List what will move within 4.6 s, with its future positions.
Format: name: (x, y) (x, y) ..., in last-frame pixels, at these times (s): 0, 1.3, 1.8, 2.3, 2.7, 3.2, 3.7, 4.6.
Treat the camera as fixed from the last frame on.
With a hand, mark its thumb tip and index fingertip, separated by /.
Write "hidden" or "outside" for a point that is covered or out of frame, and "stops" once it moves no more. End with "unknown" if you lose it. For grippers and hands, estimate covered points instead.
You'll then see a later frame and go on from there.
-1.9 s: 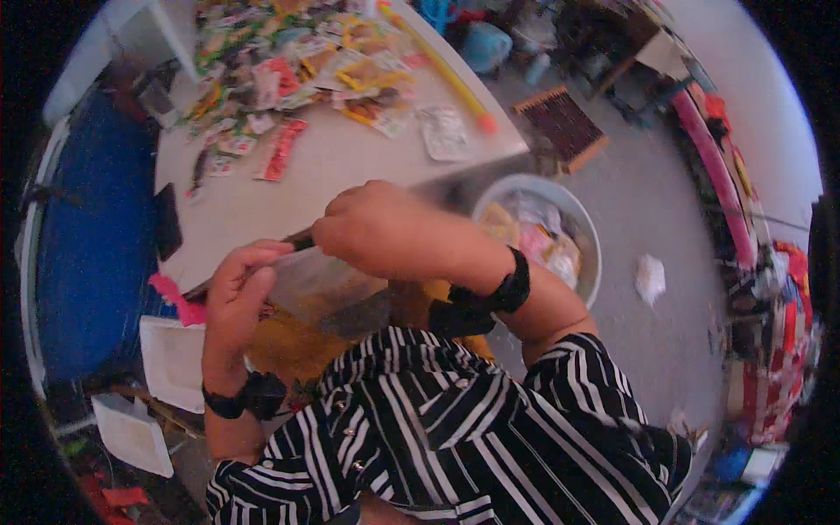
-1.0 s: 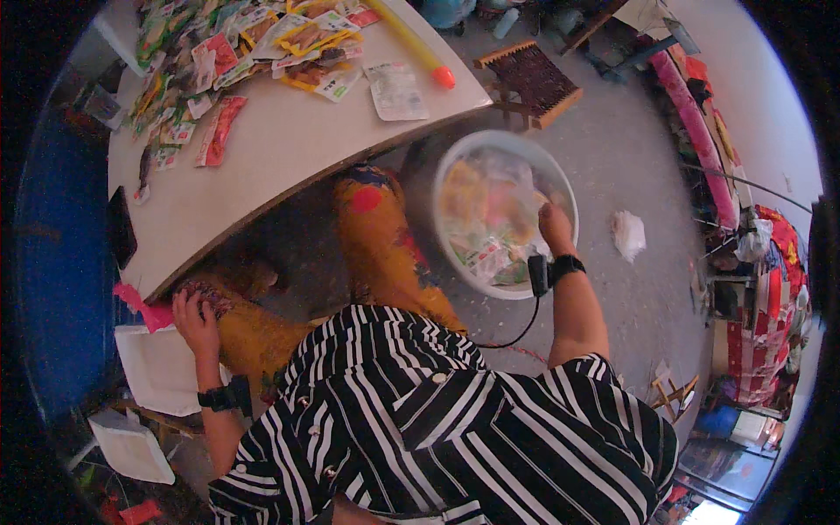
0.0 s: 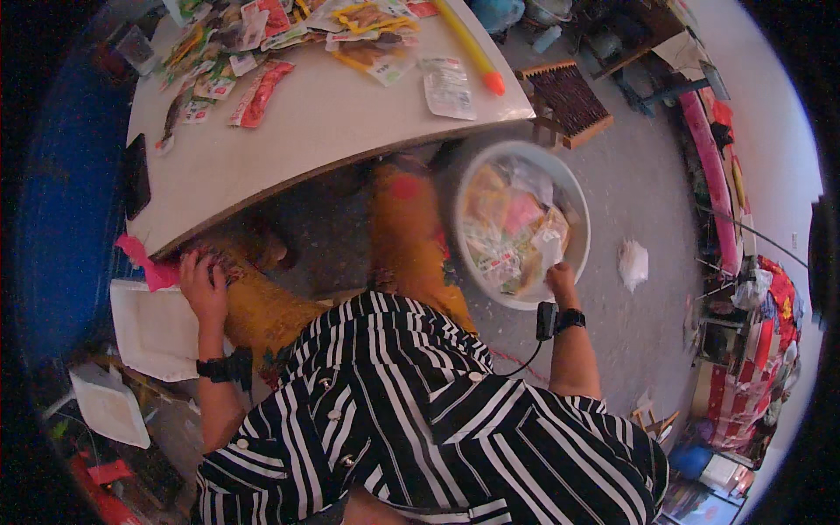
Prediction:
clear plastic zip bag: hidden (176, 329) (172, 244) (265, 197) (274, 207) (209, 208) (230, 163) (263, 150)
narrow red snack packet: (261, 94) (261, 94) (261, 94) (261, 94) (261, 94) (261, 94) (261, 94) (307, 146)
left hand: (214, 267)/(205, 256) (176, 338)/(176, 338) (154, 269)/(154, 263) (236, 204)/(242, 202) (255, 212)/(243, 205) (198, 197)/(185, 184) (212, 169)/(208, 168) (251, 164)/(245, 166)
right hand: (550, 269)/(549, 272) (434, 176)/(432, 167) (331, 191)/(329, 175) (289, 200)/(282, 196) (294, 212)/(285, 204) (222, 201)/(209, 188) (252, 162)/(251, 159) (322, 189)/(311, 167)

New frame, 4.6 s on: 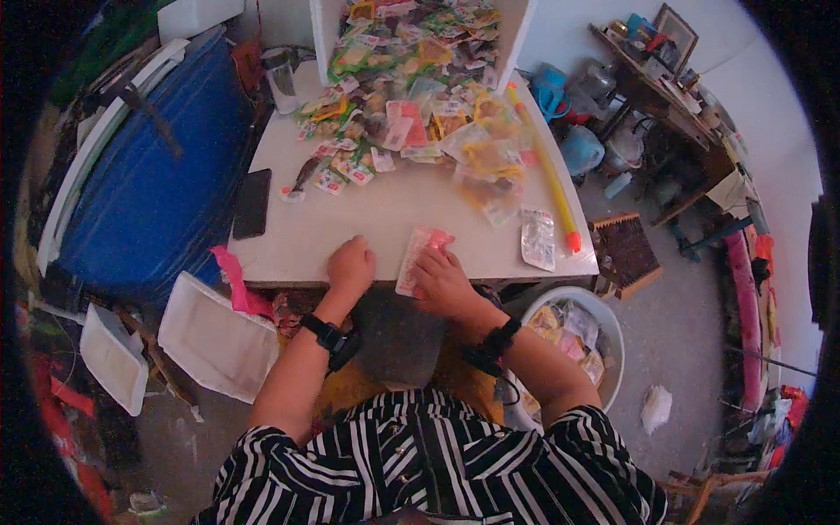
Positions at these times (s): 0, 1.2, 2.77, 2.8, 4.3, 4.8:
clear plastic zip bag: (381, 243) (397, 239) (372, 231) (372, 229) (365, 226) (364, 244)
narrow red snack packet: (423, 257) (447, 263) (369, 225) (369, 224) (363, 224) (373, 231)
wide red snack packet: (404, 125) (404, 125) (404, 125) (404, 125) (429, 256) (448, 323)
left hand: (367, 250)/(361, 249) (406, 252)/(400, 252) (402, 256)/(402, 243) (403, 257)/(402, 244) (401, 259)/(394, 238) (422, 326)/(415, 315)
right hand: (421, 295)/(418, 274) (472, 264)/(465, 259) (427, 228)/(427, 232) (433, 219)/(433, 224) (457, 254)/(452, 245) (473, 323)/(462, 306)

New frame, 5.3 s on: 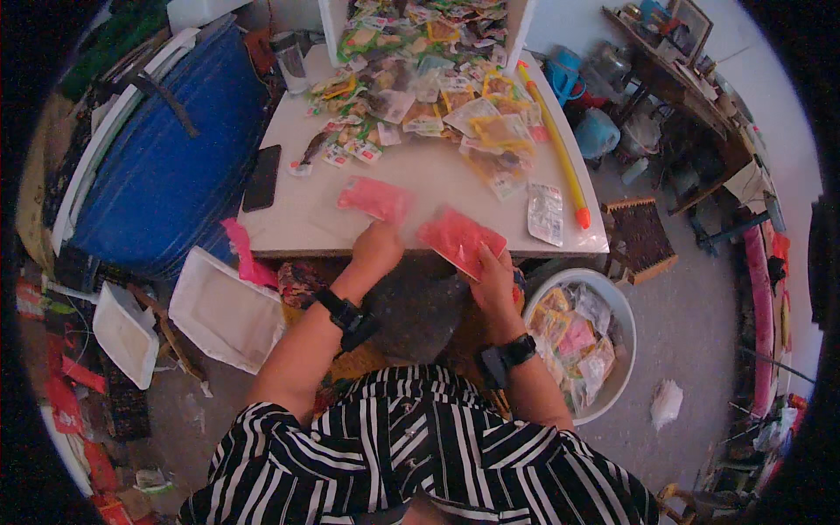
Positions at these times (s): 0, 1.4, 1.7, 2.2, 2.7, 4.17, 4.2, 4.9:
clear plastic zip bag: (375, 206) (376, 217) (373, 220) (419, 231) (424, 279) (600, 365) (601, 367) (590, 379)
wide red snack packet: (461, 240) (377, 225) (369, 226) hidden hidden hidden hidden hidden
left hand: (397, 238)/(393, 230) (410, 246)/(403, 246) (407, 264)/(404, 245) (376, 231)/(384, 217) (401, 270)/(415, 262) (343, 283)/(345, 279) stops
right hand: (483, 246)/(481, 232) (418, 246)/(415, 252) (421, 244)/(420, 243) (458, 233)/(460, 226) (454, 286)/(452, 257) (617, 373)/(618, 377) (621, 377)/(621, 380) (602, 401)/(603, 405)

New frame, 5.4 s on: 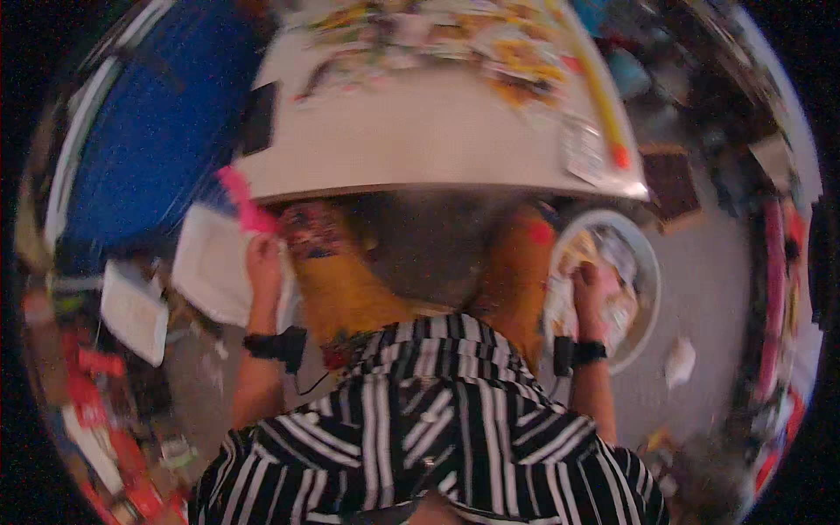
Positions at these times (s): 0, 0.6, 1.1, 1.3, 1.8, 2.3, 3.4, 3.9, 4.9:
clear plastic zip bag: hidden hidden (238, 271) (237, 270) (200, 264) (376, 153) (418, 145) (416, 140) (407, 138)
yellow snack packet: hidden hidden hidden hidden hidden (532, 59) (532, 59) (520, 85) (464, 137)
left hand: (272, 241)/(272, 236) (268, 291)/(259, 285) (255, 286)/(252, 283) (250, 284)/(248, 284) (202, 286)/(203, 284) (355, 163)/(350, 161) (402, 158)/(397, 156) (403, 158)/(397, 157) (400, 151)/(394, 152)
right hand: (575, 271)/(576, 271) (534, 232)/(535, 219) (532, 232)/(535, 222) (530, 232)/(533, 222) (527, 224)/(529, 215) (432, 165)/(436, 162) (486, 99)/(488, 95) (506, 73)/(517, 61) (484, 116)/(497, 90)

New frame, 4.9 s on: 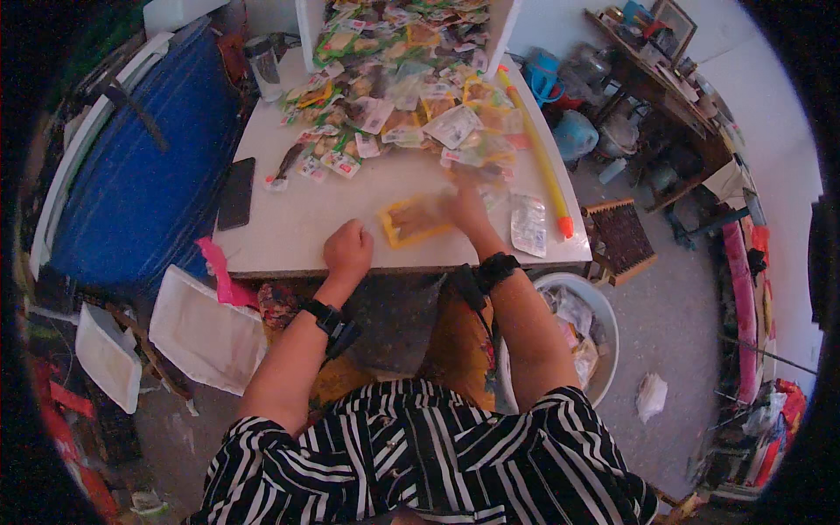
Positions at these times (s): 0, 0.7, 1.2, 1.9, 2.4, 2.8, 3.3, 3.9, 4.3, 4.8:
yellow snack packet: (420, 219) (440, 242) (435, 255) (383, 231) (360, 211) (359, 211) (358, 212) (360, 213) (370, 219) (374, 220)
yellow snack packet: hidden (478, 184) (478, 184) (478, 184) (478, 184) (472, 185) (437, 217) (462, 235) (448, 254) (394, 246)
left hand: (364, 232)/(358, 233) (379, 241)/(373, 239) (384, 240)/(379, 240) (395, 249)/(390, 246) (389, 250)/(387, 245) (391, 251)/(390, 243) (392, 252)/(391, 243) (395, 246)/(394, 242) (405, 239)/(401, 237) (419, 250)/(416, 245)
right hand: (438, 198)/(450, 173) (474, 236)/(471, 228) (463, 238)/(460, 235) (418, 229)/(417, 229) (404, 232)/(403, 231) (475, 199)/(485, 189) (459, 243)/(458, 238) (488, 235)/(490, 233) (479, 253)/(473, 246) (433, 241)/(427, 240)

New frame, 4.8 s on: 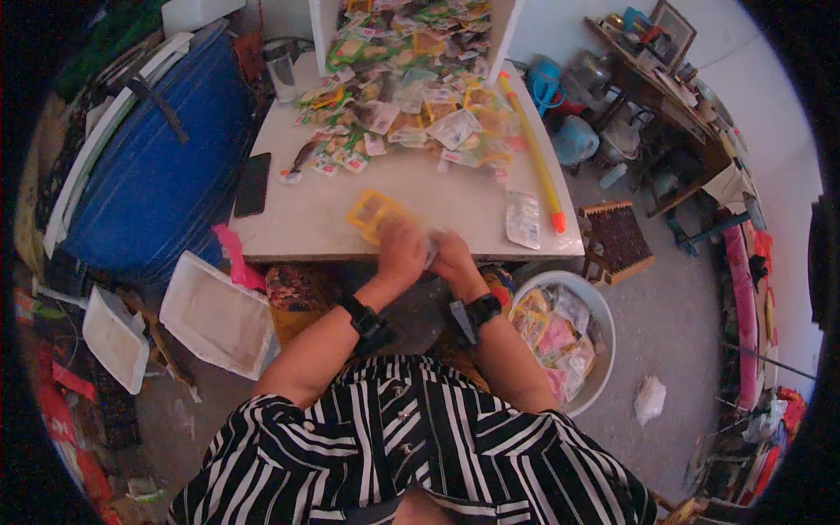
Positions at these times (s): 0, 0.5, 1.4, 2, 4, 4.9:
clear plastic zip bag: (381, 220) (377, 224) (404, 222) (553, 302) hidden hidden
yellow snack packet: (396, 232) (369, 231) hidden hidden hidden hidden
clear plastic zip bag: hidden hidden hidden hidden (217, 319) (352, 222)
left hand: (419, 239)/(416, 235) (414, 258)/(413, 249) (375, 214)/(382, 204) (397, 272)/(405, 271) (210, 332)/(211, 329) (349, 230)/(347, 230)
right hand: (432, 231)/(427, 231) (416, 246)/(416, 249) (438, 204)/(437, 205) (589, 309)/(591, 307) (484, 281)/(487, 276) (352, 221)/(357, 220)

